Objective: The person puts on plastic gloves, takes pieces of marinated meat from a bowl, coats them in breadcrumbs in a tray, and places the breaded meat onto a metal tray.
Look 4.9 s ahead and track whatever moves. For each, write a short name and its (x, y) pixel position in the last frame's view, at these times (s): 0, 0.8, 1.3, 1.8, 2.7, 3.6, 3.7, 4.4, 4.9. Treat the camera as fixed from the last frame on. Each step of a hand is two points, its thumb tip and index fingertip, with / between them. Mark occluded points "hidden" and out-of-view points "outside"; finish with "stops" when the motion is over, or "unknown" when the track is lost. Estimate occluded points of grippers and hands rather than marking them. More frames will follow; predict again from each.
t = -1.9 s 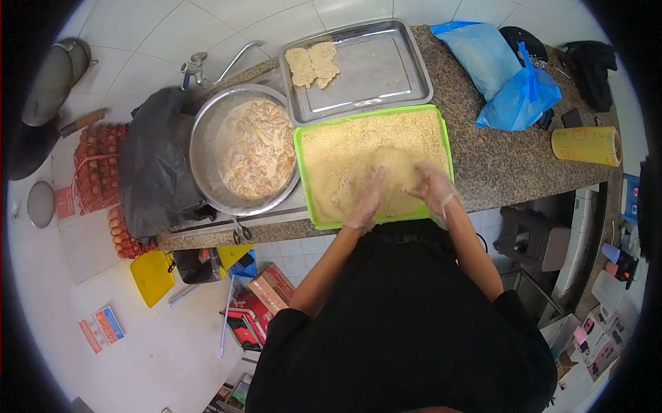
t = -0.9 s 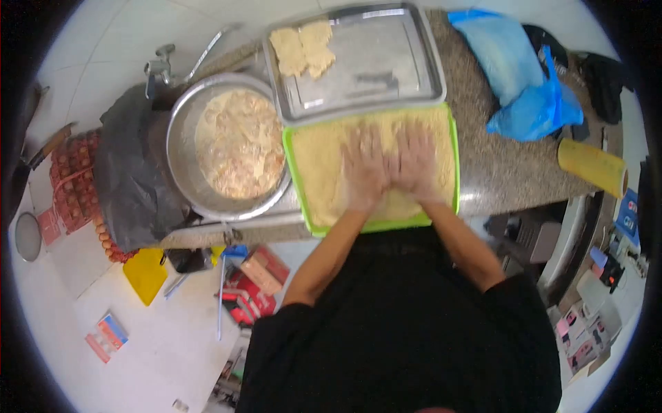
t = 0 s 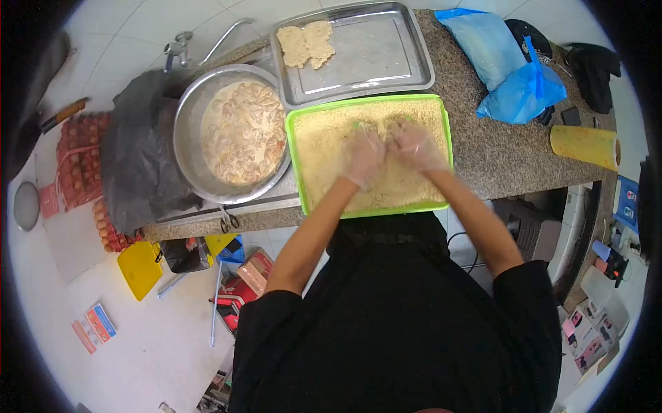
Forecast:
long breaded meat cutlet: hidden (376, 141) (365, 135) (362, 127) (368, 153) (359, 132) hidden hidden hidden
lobed breaded meat cutlet: hidden (399, 146) (396, 138) (398, 126) (386, 153) (380, 130) hidden hidden hidden
left hand: (382, 153)/(370, 138) (378, 148)/(380, 128) (396, 184)/(385, 191) (380, 145)/(369, 129) (379, 169)/(377, 151) (373, 144)/(363, 122) (379, 184)/(381, 160) (383, 145)/(372, 126) (385, 148)/(375, 124)
right hand: (389, 147)/(391, 128) (405, 162)/(396, 129) (408, 173)/(409, 175) (395, 138)/(402, 118) (395, 175)/(391, 151) (382, 145)/(383, 125) (394, 186)/(389, 161) (386, 138)/(391, 117) (385, 149)/(391, 129)

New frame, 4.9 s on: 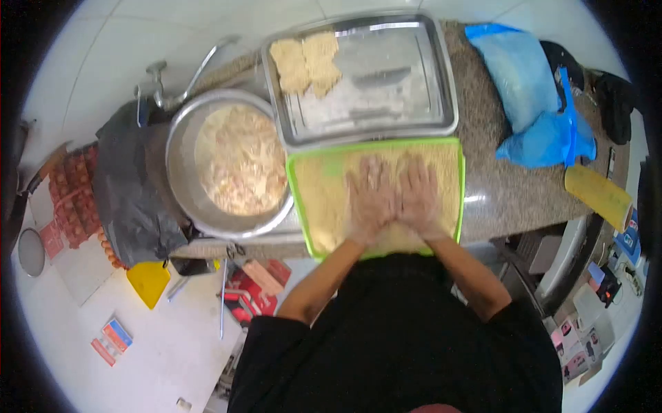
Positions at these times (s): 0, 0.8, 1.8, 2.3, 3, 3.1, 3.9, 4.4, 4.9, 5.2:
long breaded meat cutlet: hidden (372, 184) (354, 189) (359, 171) (377, 186) (373, 197) (384, 173) (358, 89) (350, 63) (346, 59)
lobed breaded meat cutlet: hidden hidden hidden (421, 181) (405, 187) (412, 211) (413, 183) (390, 91) (380, 52) (376, 52)
left hand: (395, 194)/(385, 166) (392, 207)/(388, 182) (365, 215)/(359, 196) (377, 196)/(366, 174) (375, 208)/(369, 187) (376, 213)/(374, 190) (378, 210)/(391, 179) (349, 102)/(355, 73) (338, 34)/(335, 18) (352, 109)/(346, 91)
right hand: (394, 200)/(403, 176) (399, 207)/(404, 186) (354, 208)/(356, 182) (409, 199)/(418, 178) (414, 203)/(408, 183) (413, 224)/(406, 198) (423, 199)/(414, 172) (387, 100)/(375, 72) (385, 31)/(381, 11) (376, 49)/(377, 25)

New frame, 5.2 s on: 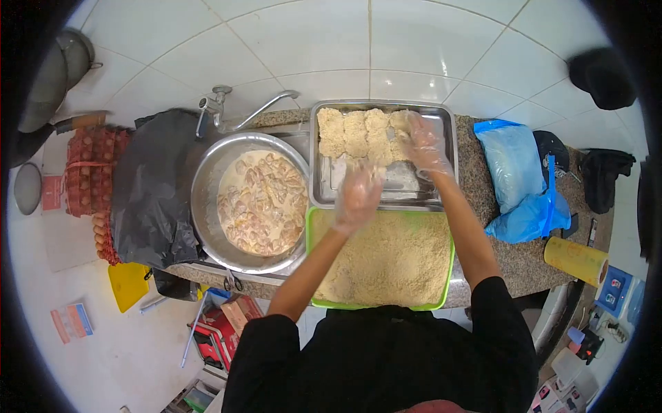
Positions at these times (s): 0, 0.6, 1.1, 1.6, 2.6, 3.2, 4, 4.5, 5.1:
broad breaded meat cutlet: hidden (341, 289) (352, 272) (373, 239) (362, 239) (367, 249) (374, 263) (364, 257) (364, 257)
left hand: (378, 182)/(377, 166) (312, 268)/(308, 260) (323, 277)/(320, 269) (358, 270)/(351, 264) (352, 271)/(338, 259) (352, 263)/(346, 252) (352, 258)/(348, 253) (355, 257)/(369, 253) (335, 271)/(332, 263)
right hand: (403, 135)/(408, 114) (344, 271)/(353, 252) (359, 273)/(356, 247) (403, 275)/(412, 258) (360, 260)/(362, 238) (364, 249)/(372, 230) (368, 278)/(372, 259) (404, 250)/(396, 246) (345, 254)/(357, 228)

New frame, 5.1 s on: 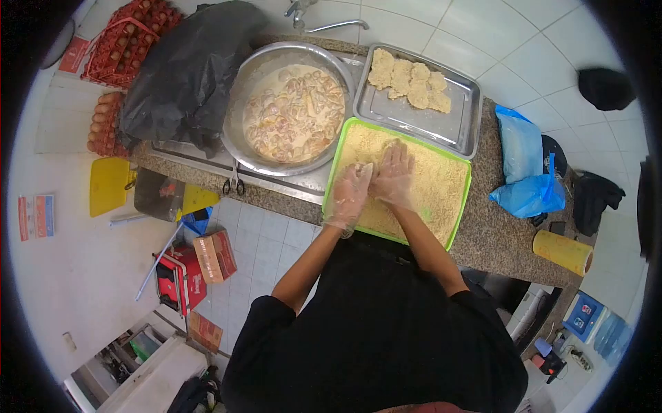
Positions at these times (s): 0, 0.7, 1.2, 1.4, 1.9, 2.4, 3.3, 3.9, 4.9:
broad breaded meat cutlet: (395, 170) (395, 170) (396, 168) (397, 167) (398, 165) (393, 164) (397, 163) (407, 158) (458, 98)
left hand: (370, 169)/(363, 168) (394, 196)/(386, 207) (365, 169)/(359, 176) (368, 171)/(367, 181) (368, 176)/(365, 179) (373, 182)/(363, 187) (374, 177)/(369, 177) (367, 178)/(363, 181) (382, 179)/(380, 179)
right hand: (372, 170)/(390, 147) (415, 196)/(418, 196) (369, 165)/(383, 143) (370, 174)/(384, 145) (398, 176)/(400, 157) (409, 190)/(412, 169) (375, 168)/(392, 146) (404, 170)/(405, 149) (455, 84)/(454, 71)

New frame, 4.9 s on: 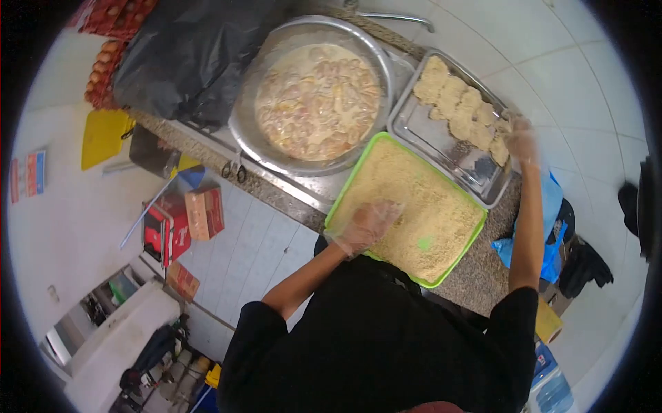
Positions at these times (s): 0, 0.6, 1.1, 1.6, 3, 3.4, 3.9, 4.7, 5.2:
large marinated meat piece: hidden hidden (336, 93) (363, 137) (390, 194) stops
pale marinated meat piece: hidden hidden hidden hidden hidden hidden (337, 127) (348, 123) (424, 189)
left hand: (397, 212)/(395, 207) (305, 211)/(302, 204) (298, 197)/(293, 193) (302, 197)/(299, 193) stops
right hand: (504, 126)/(508, 112) (325, 125)/(327, 113) (329, 97)/(330, 88) (361, 150)/(361, 129) (344, 137)/(350, 116) (401, 171)/(414, 161) (330, 141)/(327, 133) (351, 136)/(349, 123) (439, 196)/(449, 186)

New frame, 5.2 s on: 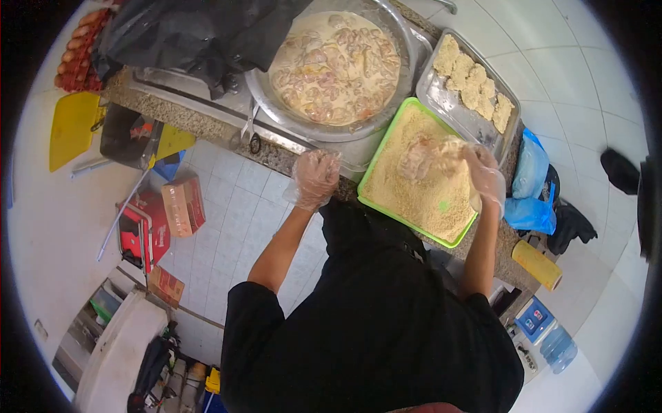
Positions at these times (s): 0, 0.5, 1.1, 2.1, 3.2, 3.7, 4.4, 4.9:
small marinated meat piece: hidden hidden (320, 95) (435, 196) (465, 169) (472, 187) (472, 187) hidden
left hand: (335, 161)/(334, 156) (336, 161)/(334, 155) (336, 161)/(334, 156) (336, 159)/(332, 156) (421, 208)/(419, 196) (421, 208)/(406, 198) (444, 188)/(431, 185) (465, 196)/(454, 184)
right hand: (468, 157)/(474, 148) (461, 141)/(462, 137) (323, 108)/(322, 100) (452, 200)/(456, 184) (451, 167)/(459, 155) (464, 218)/(471, 208) (476, 214)/(464, 208) (489, 214)/(480, 210)

